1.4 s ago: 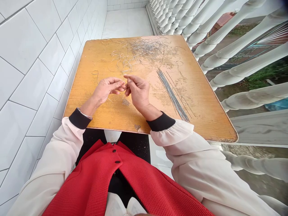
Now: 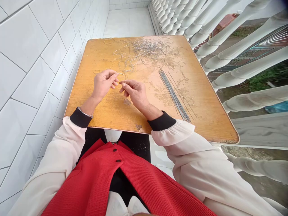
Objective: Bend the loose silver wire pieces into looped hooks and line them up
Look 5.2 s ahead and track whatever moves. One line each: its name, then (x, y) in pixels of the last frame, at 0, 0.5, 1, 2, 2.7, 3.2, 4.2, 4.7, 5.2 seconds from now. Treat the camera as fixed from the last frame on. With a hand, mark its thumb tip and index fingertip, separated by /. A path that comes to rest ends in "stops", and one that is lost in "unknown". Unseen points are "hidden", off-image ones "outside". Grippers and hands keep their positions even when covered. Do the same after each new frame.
left hand: (120, 72)/(117, 77) (120, 72)/(119, 77) (120, 75)/(120, 78) (119, 75)/(118, 81) (119, 75)/(119, 79) (122, 83)/(119, 87) (121, 82)/(124, 83) (123, 83)/(119, 87) (121, 75)/(120, 70)
right hand: (119, 81)/(119, 86) (120, 80)/(119, 87) (124, 81)/(122, 87) (121, 82)/(122, 88) (121, 80)/(124, 87) (123, 79)/(126, 86) (123, 76)/(126, 84) (121, 77)/(126, 85) (121, 79)/(125, 85)

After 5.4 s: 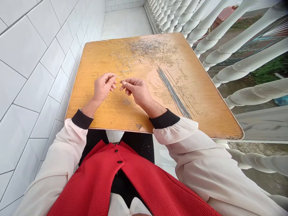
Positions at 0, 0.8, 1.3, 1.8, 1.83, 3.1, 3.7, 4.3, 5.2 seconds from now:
thin bent silver wire: (122, 79) (121, 80) (123, 77) (131, 74) (131, 74) (132, 73) (127, 75) (125, 81) (118, 82)
left hand: (115, 74)/(116, 79) (115, 75)/(116, 80) (115, 71)/(116, 78) (123, 87)/(121, 92) (123, 87)/(121, 92) (123, 95)/(127, 96) (120, 93)/(121, 98) (119, 81)/(119, 84) (112, 69)/(114, 77)
right hand: (119, 82)/(121, 85) (118, 84)/(118, 86) (119, 79)/(120, 84) (127, 72)/(127, 77) (127, 72)/(127, 77) (127, 74)/(128, 78) (120, 82)/(123, 85) (122, 84)/(124, 87) (114, 92)/(116, 94)

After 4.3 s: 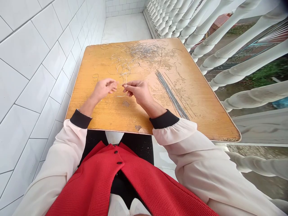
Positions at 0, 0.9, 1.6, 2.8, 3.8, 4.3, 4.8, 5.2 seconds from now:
thin bent silver wire: (125, 83) (118, 84) (119, 88) (121, 86) (122, 85) (123, 81) stops
left hand: (119, 83)/(118, 86) (112, 71)/(114, 79) (118, 77)/(119, 83) (117, 92)/(121, 85) (117, 91)/(122, 82) (118, 79)/(118, 84) stops
right hand: (122, 86)/(123, 88) (114, 93)/(116, 96) (114, 88)/(118, 95) (117, 86)/(120, 93) (118, 85)/(118, 91) (119, 80)/(119, 87) stops

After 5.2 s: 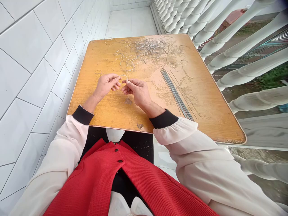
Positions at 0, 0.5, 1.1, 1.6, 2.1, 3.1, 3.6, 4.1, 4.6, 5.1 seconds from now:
thin bent silver wire: (126, 77) (126, 79) (119, 77) (118, 78) (117, 77) (110, 74) (112, 73) (111, 73) (113, 73) (120, 92)
left hand: (122, 76)/(120, 81) (119, 75)/(118, 79) (113, 69)/(114, 74) (119, 76)/(120, 79) (118, 72)/(118, 77) (108, 65)/(110, 68) (112, 67)/(113, 72) (112, 66)/(113, 71) (114, 68)/(114, 73) (120, 74)/(119, 71)
right hand: (122, 79)/(122, 84) (120, 81)/(121, 85) (116, 88)/(117, 92) (114, 89)/(116, 94) (114, 94)/(115, 97) (113, 90)/(113, 94) (110, 99)/(108, 97) (113, 94)/(109, 93) (113, 99)/(109, 94) (116, 88)/(119, 92)

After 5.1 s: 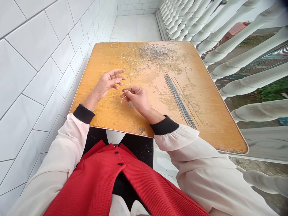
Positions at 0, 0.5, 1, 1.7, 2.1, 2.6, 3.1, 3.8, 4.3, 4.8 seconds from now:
thin bent silver wire: (124, 94) (130, 83) (125, 81) (130, 79) (130, 79) (131, 76) (130, 78) (129, 78) (128, 77) (131, 77)
left hand: (125, 76)/(124, 73) (131, 79)/(126, 80) (123, 68)/(123, 76) (126, 76)/(125, 81) (125, 78)/(125, 80) (125, 80)/(125, 83) (120, 84)/(125, 78) (121, 86)/(127, 82) (120, 84)/(126, 80) (123, 83)/(127, 81)
right hand: (120, 90)/(123, 94) (130, 87)/(128, 92) (124, 83)/(122, 85) (132, 78)/(130, 79) (131, 78)/(129, 80) (126, 82)/(126, 86) (126, 87)/(127, 90) (131, 83)/(128, 82) (129, 84)/(129, 82) (129, 78)/(131, 82)

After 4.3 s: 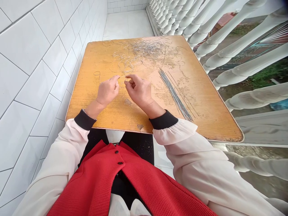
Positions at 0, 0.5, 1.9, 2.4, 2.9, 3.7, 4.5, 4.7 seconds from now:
thin bent silver wire: (123, 76) (125, 76) (134, 74) (127, 83) (117, 79) (110, 79) (116, 80) (116, 82)
left hand: (115, 83)/(121, 79) (118, 82)/(122, 79) (125, 92)/(127, 92) (125, 83)/(125, 79) (113, 71)/(114, 75) (108, 69)/(106, 76) (113, 73)/(112, 79) (114, 74)/(113, 79)
right hand: (124, 82)/(124, 80) (123, 77)/(125, 81) (132, 68)/(133, 77) (122, 81)/(126, 86) (118, 88)/(116, 88) (118, 99)/(111, 94) (115, 87)/(116, 93) (114, 90)/(115, 94)

